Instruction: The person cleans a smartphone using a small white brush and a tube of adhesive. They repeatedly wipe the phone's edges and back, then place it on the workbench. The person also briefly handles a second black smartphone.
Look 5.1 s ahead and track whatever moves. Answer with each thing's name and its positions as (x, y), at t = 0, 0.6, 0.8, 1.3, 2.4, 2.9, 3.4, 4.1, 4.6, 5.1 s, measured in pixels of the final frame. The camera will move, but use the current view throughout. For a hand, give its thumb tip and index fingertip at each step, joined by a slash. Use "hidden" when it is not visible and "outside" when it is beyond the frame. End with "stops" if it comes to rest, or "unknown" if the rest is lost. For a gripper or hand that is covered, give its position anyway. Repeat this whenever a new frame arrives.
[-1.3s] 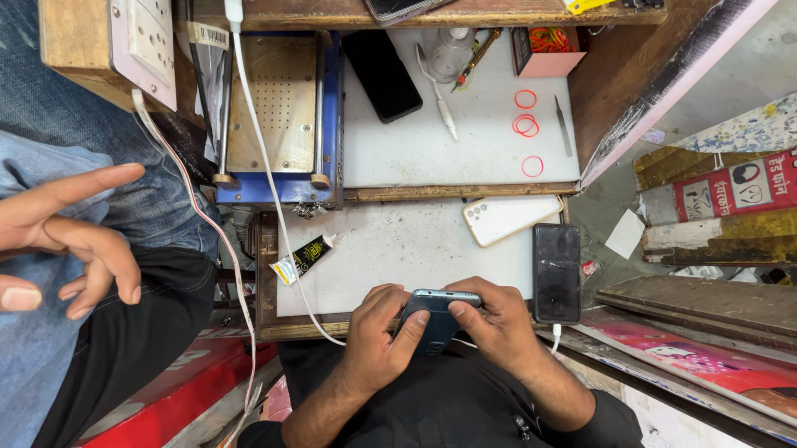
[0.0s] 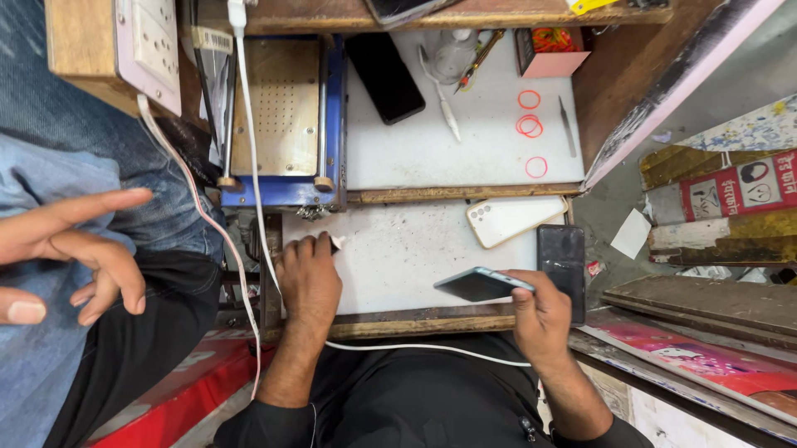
black smartphone with light blue frame: (483, 286) (450, 291) (445, 293) (444, 266) (381, 284) (384, 295) (413, 319) (406, 329) (406, 288) (380, 255)
black and yellow glue tube: (321, 248) (425, 146) stops
red rubber band: (536, 167) (536, 167) (536, 167) (536, 167) (527, 160) (466, 233) (454, 248) (433, 274) (417, 255) (428, 253)
left hand: (325, 260)/(320, 235) (442, 294)/(440, 276) (430, 290)/(428, 278) (433, 328)/(439, 318) (374, 270)/(375, 258) (381, 275)/(389, 259) (414, 298)/(427, 285) (416, 313)/(426, 300) (408, 276)/(402, 268) (379, 242)/(368, 243)
right hand: (514, 286)/(507, 274) (463, 291)/(455, 276) (453, 297)/(444, 278) (460, 277)/(443, 281) (529, 160)/(532, 158) (470, 229)/(461, 226) (436, 298)/(432, 290) (444, 287)/(456, 305) (449, 283)/(435, 285) (482, 298)/(474, 294)

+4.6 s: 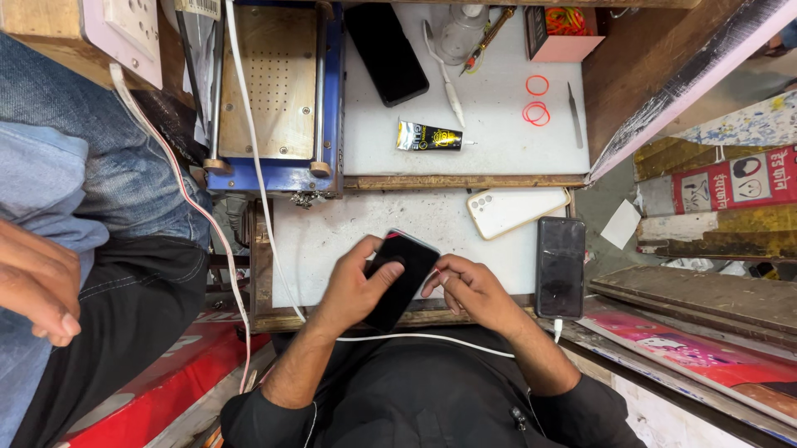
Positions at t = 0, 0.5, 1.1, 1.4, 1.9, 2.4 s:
black smartphone with light blue frame: (397, 279) (372, 244) (392, 249) (387, 249) (399, 249) (384, 280)
red rubber band: (413, 251) (427, 250) (433, 251) (422, 257) (419, 243) (345, 256)
left hand: (400, 266)/(394, 258) (371, 230)/(360, 231) (391, 236)/(382, 235) (384, 238)/(374, 242) (407, 253)/(391, 242) (386, 263)/(376, 244)
right hand: (441, 275)/(427, 276) (475, 291)/(467, 287) (431, 277)/(430, 278) (426, 287)/(415, 271) (390, 291)/(407, 244) (432, 272)/(435, 270)

